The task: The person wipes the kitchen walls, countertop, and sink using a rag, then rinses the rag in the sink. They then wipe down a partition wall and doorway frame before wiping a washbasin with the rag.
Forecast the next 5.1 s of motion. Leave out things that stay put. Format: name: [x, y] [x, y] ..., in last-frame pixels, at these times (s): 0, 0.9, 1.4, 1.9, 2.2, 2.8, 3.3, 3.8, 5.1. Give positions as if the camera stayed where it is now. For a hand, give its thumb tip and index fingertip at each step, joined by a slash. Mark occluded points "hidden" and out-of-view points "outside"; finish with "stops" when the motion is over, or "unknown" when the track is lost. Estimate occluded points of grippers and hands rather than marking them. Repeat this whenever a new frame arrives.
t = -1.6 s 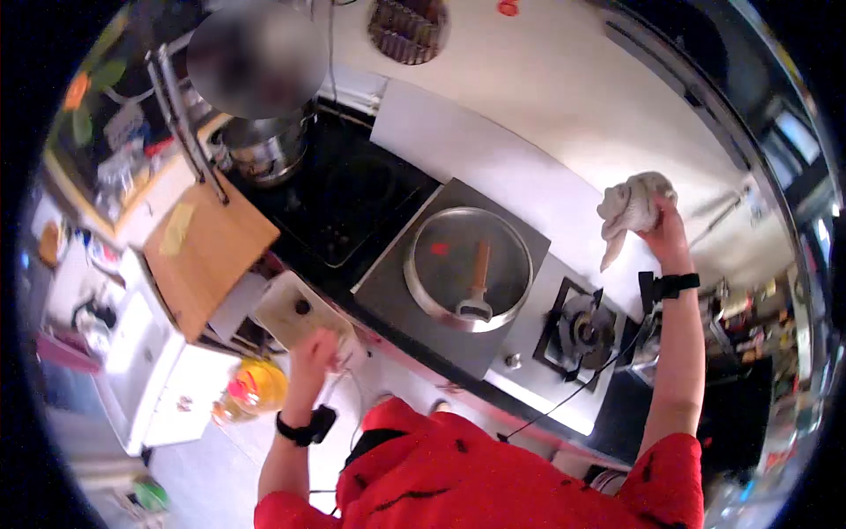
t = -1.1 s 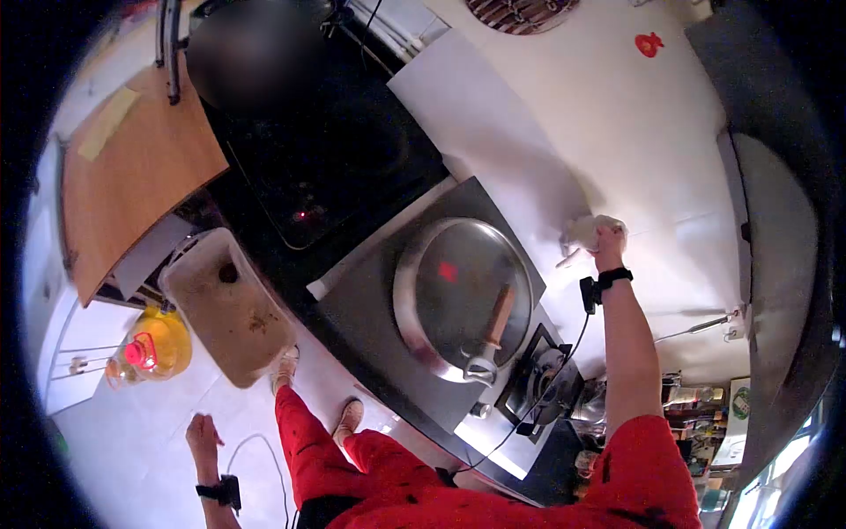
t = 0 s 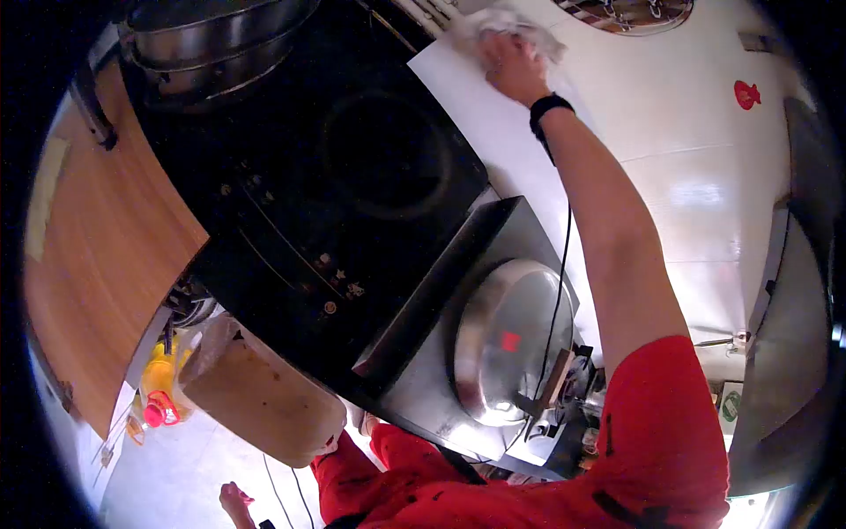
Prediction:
off-white cloth rag: [509, 33] [517, 65] [484, 96] [481, 77] [499, 106] [507, 118] [490, 102] [500, 110] [624, 243]
left hand: [229, 476]/[234, 485] [229, 477]/[234, 484] [220, 485]/[226, 492] [227, 484]/[232, 490] [223, 480]/[228, 488] [225, 483]/[232, 491] [217, 481]/[222, 489] [220, 484]/[226, 492] [223, 461]/[224, 470]
right hand: [491, 69]/[482, 35] [529, 95]/[516, 76] [467, 123]/[454, 107] [467, 89]/[454, 75] [482, 122]/[464, 102] [489, 130]/[475, 113] [472, 115]/[464, 102] [490, 135]/[474, 121] [623, 274]/[632, 249]

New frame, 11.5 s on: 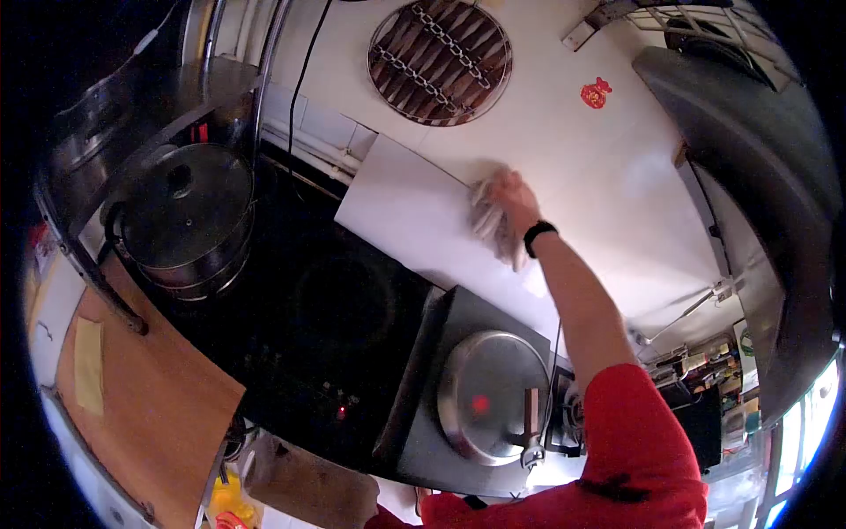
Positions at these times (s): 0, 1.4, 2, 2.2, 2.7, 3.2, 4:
off-white cloth rag: hidden [548, 200] [520, 188] [550, 165] [543, 165] [520, 190] [516, 156]

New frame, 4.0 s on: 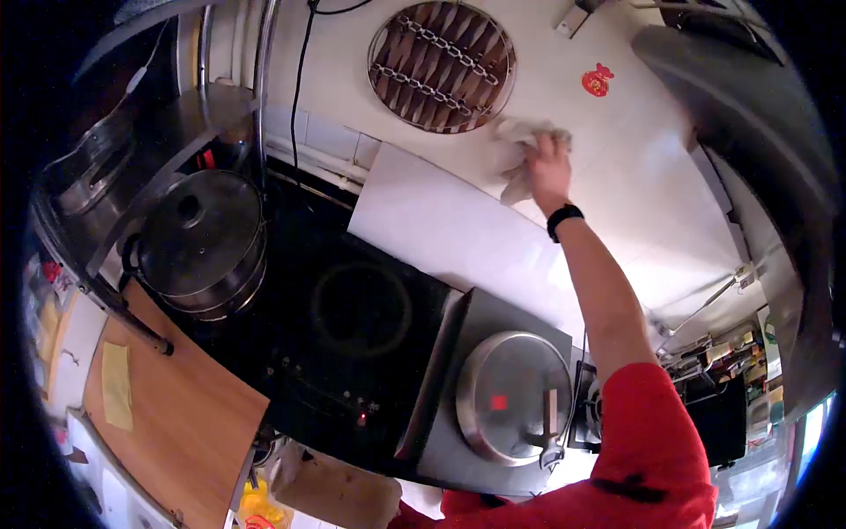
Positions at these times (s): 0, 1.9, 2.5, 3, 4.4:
off-white cloth rag: [524, 152] [478, 184] [567, 188] [562, 274] [498, 149]
left hand: [264, 524]/[274, 528] [269, 526]/outside outside [299, 514]/[300, 512] [509, 141]/[491, 147]
right hand: [525, 159]/[523, 147] [491, 185]/[491, 179] [573, 193]/[574, 186] [581, 254]/[566, 259] [634, 471]/[633, 462]

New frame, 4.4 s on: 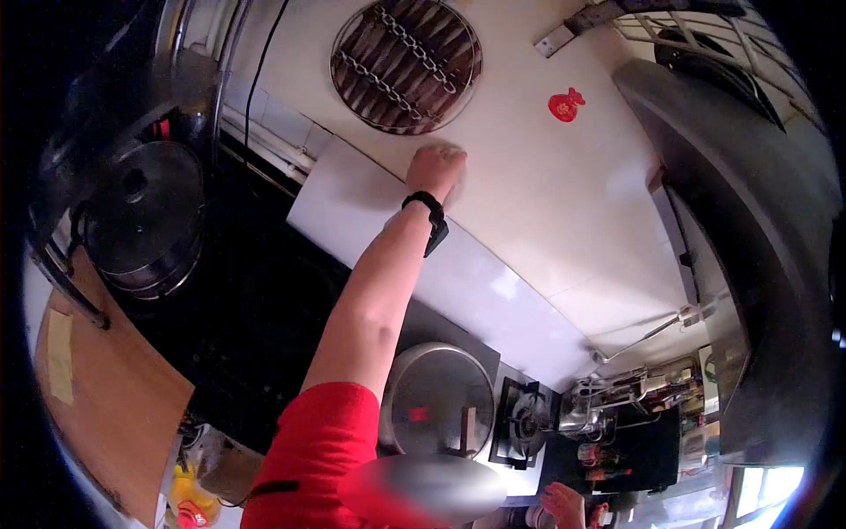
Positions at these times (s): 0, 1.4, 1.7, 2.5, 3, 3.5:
off-white cloth rag: [449, 159] [474, 168] [469, 165] [504, 177] stops
left hand: [462, 152]/[443, 155] [485, 167]/[470, 163] [481, 166]/[467, 160] [516, 181]/[502, 174] [529, 180]/[509, 175] [519, 178]/[505, 170]
right hand: [555, 492]/[555, 483] [558, 484]/[554, 478] [557, 483]/[553, 477] [558, 490]/[554, 483] [562, 506]/[563, 499] [563, 499]/[558, 497]

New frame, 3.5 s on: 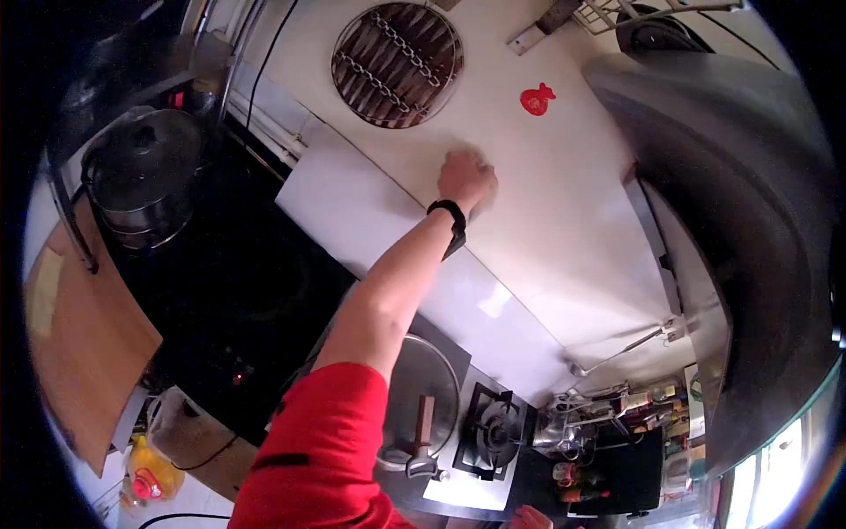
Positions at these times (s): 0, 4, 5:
off-white cloth rag: [478, 169] hidden [547, 270]
left hand: [491, 170]/[479, 162] [563, 192]/[565, 173] [540, 272]/[555, 262]
right hand: [529, 512]/[524, 510] outside [505, 517]/[501, 511]

